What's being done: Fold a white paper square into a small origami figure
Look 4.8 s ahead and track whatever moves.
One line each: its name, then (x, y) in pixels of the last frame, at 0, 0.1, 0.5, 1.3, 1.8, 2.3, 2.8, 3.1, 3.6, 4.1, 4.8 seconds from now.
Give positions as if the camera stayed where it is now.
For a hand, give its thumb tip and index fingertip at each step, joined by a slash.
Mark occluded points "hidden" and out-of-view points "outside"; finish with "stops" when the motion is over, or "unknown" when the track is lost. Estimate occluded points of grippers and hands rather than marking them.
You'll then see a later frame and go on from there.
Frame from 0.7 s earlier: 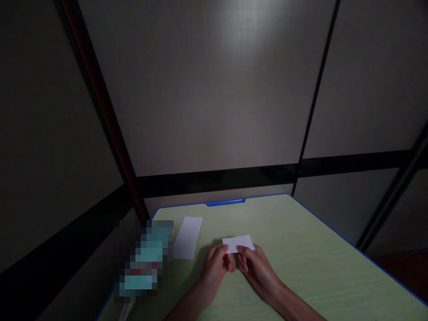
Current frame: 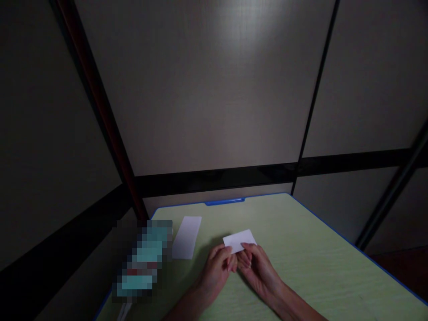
white paper square: (239, 241) (235, 240) (233, 238) (229, 246) (231, 247) (232, 243) stops
left hand: (232, 246)/(228, 263) (231, 244)/(226, 261) (225, 240)/(219, 259) (234, 252)/(236, 259) (234, 258)/(236, 262) (225, 251)/(226, 258) (227, 247)/(230, 252) (231, 249)/(232, 260) (230, 250)/(232, 259) (221, 238)/(228, 242) (221, 238)/(228, 240)
right hand: (243, 243)/(251, 260) (246, 241)/(255, 256) (254, 237)/(264, 251) (234, 246)/(235, 259) (236, 251)/(247, 269) (236, 245)/(242, 260) (243, 236)/(245, 251) (232, 250)/(234, 263) (243, 236)/(242, 243) stops

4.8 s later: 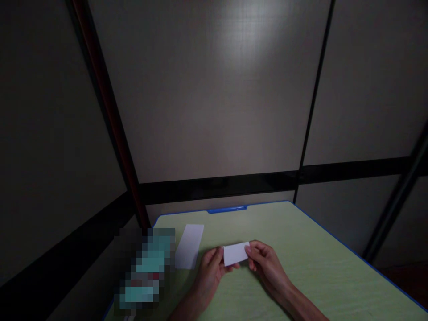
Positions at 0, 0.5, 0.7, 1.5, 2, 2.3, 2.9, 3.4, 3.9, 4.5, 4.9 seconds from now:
white paper square: (236, 253) (237, 253) (235, 254) (235, 262) (233, 261) (234, 257) (235, 256) (236, 257) (230, 253) (233, 258) (239, 257)
left hand: (225, 248)/(231, 250) (234, 257)/(235, 262) (231, 254)/(230, 256) (228, 253)/(223, 262) (227, 250)/(224, 259) (231, 252)/(235, 259) (224, 250)/(226, 258) (231, 255)/(234, 255) (226, 250)/(224, 260) (229, 252)/(222, 265) (237, 264)/(238, 257)
right hand: (246, 247)/(245, 251) (247, 248)/(247, 246) (246, 255)/(245, 240) (242, 258)/(249, 255) (238, 261)/(243, 257) (243, 252)/(240, 251) (245, 248)/(244, 251) (244, 250)/(245, 252) (247, 246)/(250, 247) (242, 250)/(241, 265) (246, 248)/(242, 257)

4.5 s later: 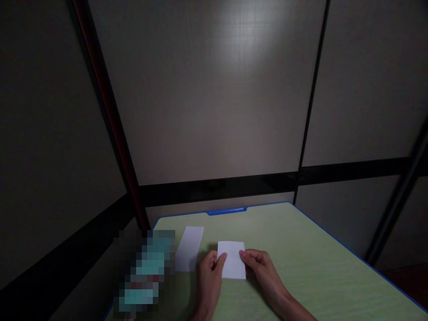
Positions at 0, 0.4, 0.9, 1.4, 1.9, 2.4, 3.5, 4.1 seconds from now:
white paper square: (232, 259) (239, 258) (240, 265) (244, 267) (243, 265) (245, 266) (243, 275) (242, 275)
left hand: (228, 253)/(222, 267) (237, 266)/(237, 259) (236, 267)/(241, 258) (235, 269)/(240, 252) (234, 272)/(241, 255) (235, 277)/(243, 255) (248, 289)/(248, 288) (251, 288)/(256, 293)
right hand: (241, 251)/(240, 266) (245, 249)/(242, 258) (244, 249)/(240, 260) (246, 248)/(245, 261) (247, 247)/(246, 255) (247, 246)/(247, 257) (241, 256)/(242, 263) (240, 258)/(240, 263)

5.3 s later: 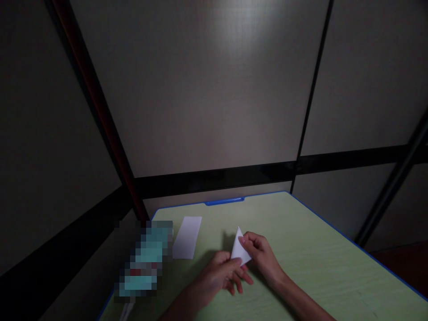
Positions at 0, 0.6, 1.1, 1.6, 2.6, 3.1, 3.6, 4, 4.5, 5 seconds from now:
white paper square: (239, 251) (243, 248) (243, 247) (239, 254) (233, 276) (230, 273) (234, 256) (239, 248) (242, 249) (245, 257)
left hand: (242, 258)/(246, 269) (237, 257)/(239, 274) (237, 253)/(237, 271) (239, 252)/(240, 269) (231, 245)/(225, 255) (228, 243)/(226, 256) (232, 243)/(231, 259) (233, 249)/(227, 263) (236, 255)/(229, 268) (237, 258)/(228, 271)
right hand: (240, 238)/(243, 251) (244, 233)/(248, 247) (244, 233)/(247, 246) (240, 240)/(243, 252) (230, 256)/(234, 268) (229, 253)/(239, 264) (235, 242)/(238, 254) (240, 239)/(239, 248) (236, 248)/(238, 255) (242, 237)/(242, 249)

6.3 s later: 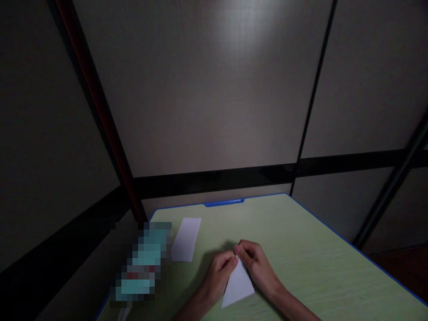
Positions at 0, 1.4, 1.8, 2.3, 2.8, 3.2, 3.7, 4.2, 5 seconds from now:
white paper square: (238, 284) (238, 276) (244, 259) (253, 249) (243, 268) (239, 264) (237, 260) (237, 259) (229, 244)
left hand: (240, 256)/(235, 269) (235, 259)/(229, 271) (238, 259)/(232, 273) (234, 255)/(232, 261) (240, 260)/(235, 264) (237, 260)/(233, 257) (233, 256)/(235, 255) (233, 263)/(238, 262) (227, 246)/(231, 256)
right hand: (233, 248)/(242, 263) (236, 248)/(245, 261) (245, 237)/(251, 249) (253, 230)/(256, 242) (241, 241)/(244, 254) (236, 247)/(240, 253) (239, 247)/(242, 254) (237, 248)/(241, 257) (232, 250)/(235, 256)

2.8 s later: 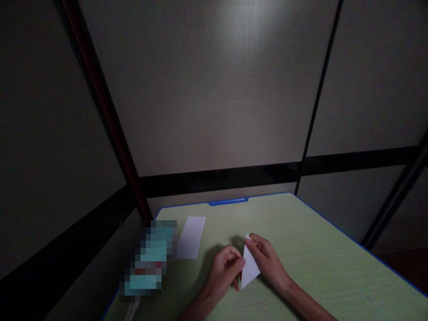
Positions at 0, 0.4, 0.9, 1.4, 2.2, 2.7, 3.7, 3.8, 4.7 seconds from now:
white paper square: (249, 266) (244, 262) (243, 258) (242, 257) (234, 242) (236, 246) (234, 248) stops
left hand: (246, 259)/(240, 262) (242, 258)/(238, 255) (238, 254)/(240, 253) (239, 261)/(244, 260) (233, 245)/(236, 254) (233, 243)/(233, 245) (233, 240)/(234, 248) (233, 241)/(233, 249) (231, 240)/(230, 249)
right hand: (246, 240)/(249, 252) (241, 245)/(246, 251) (244, 245)/(248, 253) (243, 246)/(246, 255) (237, 248)/(240, 255) (238, 250)/(243, 260) (237, 249)/(243, 262) (236, 249)/(241, 256) (233, 252)/(235, 271)

